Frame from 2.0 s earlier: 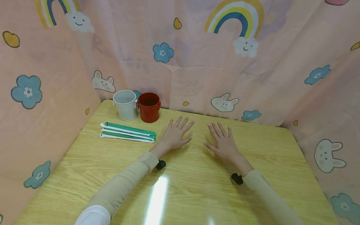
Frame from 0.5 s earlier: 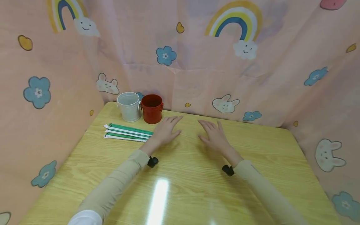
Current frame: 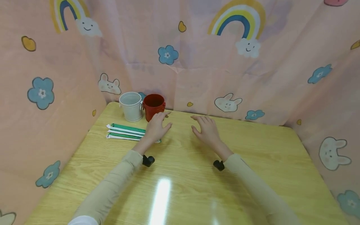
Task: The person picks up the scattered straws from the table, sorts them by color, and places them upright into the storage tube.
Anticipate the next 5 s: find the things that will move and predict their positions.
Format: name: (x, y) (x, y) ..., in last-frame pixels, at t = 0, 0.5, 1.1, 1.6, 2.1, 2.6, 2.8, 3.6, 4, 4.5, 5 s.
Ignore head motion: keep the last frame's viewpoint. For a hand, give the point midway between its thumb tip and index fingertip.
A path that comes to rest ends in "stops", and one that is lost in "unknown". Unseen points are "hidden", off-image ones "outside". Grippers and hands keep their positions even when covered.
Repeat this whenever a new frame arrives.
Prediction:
left hand: (177, 118) (159, 113) (135, 102) (125, 97) (124, 97) (127, 98) (126, 99) (132, 103) stops
right hand: (197, 121) (186, 117) (175, 111) (164, 113) (155, 119) (151, 125) (149, 127) (146, 132) (147, 132) stops

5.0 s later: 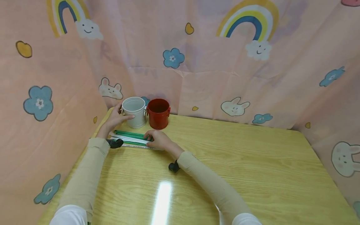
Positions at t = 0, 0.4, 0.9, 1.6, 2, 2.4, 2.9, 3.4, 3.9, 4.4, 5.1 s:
white paper-wrapped straw: (134, 139) (134, 141) (136, 141) (144, 133) (149, 126) (152, 116) (156, 105) (156, 97) (160, 96) (154, 95) (144, 100)
right hand: (151, 141) (150, 142) (154, 142) (163, 139) (165, 134) (163, 127) (161, 117) (158, 106) (159, 97) (152, 98) (154, 94)

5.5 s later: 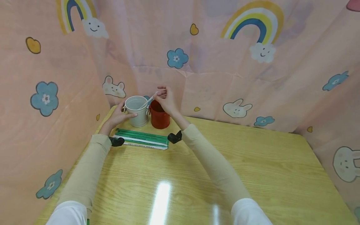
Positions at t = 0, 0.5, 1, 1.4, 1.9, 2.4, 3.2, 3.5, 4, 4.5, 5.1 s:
white paper-wrapped straw: (139, 146) (139, 146) (139, 146) (139, 146) (139, 146) (139, 146) (139, 147) (138, 147) (143, 147) (152, 135) (153, 116)
right hand: (161, 92) (162, 99) (159, 112) (157, 122) (155, 136) (154, 145) (153, 148) (150, 148) (156, 148) (163, 141) (163, 123)

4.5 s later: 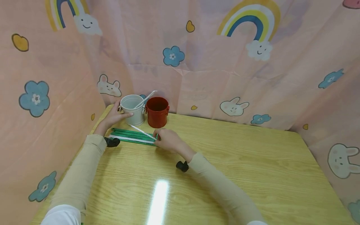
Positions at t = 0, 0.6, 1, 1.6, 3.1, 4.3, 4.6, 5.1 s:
white paper-wrapped straw: (148, 135) (149, 116) (150, 102) (151, 91) (148, 93) (144, 101) stops
right hand: (160, 140) (159, 123) (158, 112) (155, 98) (149, 99) (151, 101) (150, 105) (148, 112)

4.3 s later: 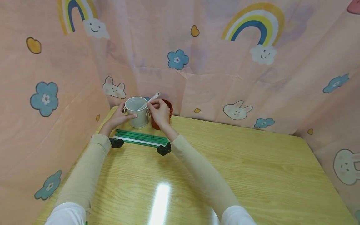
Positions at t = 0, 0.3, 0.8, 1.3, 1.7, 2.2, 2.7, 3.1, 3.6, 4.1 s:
right hand: (155, 103) (154, 107) (152, 114) (152, 125) (152, 135) (153, 142) (153, 142) (154, 142) (154, 140) (157, 141)

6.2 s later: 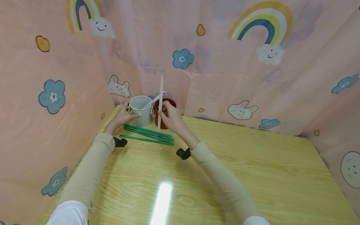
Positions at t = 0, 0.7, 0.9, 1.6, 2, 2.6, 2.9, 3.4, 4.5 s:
white paper-wrapped straw: (160, 103) (162, 93) (163, 92) (159, 96) (157, 97) (152, 101) (151, 97) stops
left hand: (143, 107) (143, 107) (144, 107) (143, 107) (143, 107) (143, 107) (143, 107) (143, 107) (135, 112)
right hand: (164, 109) (162, 99) (163, 96) (161, 99) (160, 101) (167, 97) (164, 96) (166, 97) (174, 106)

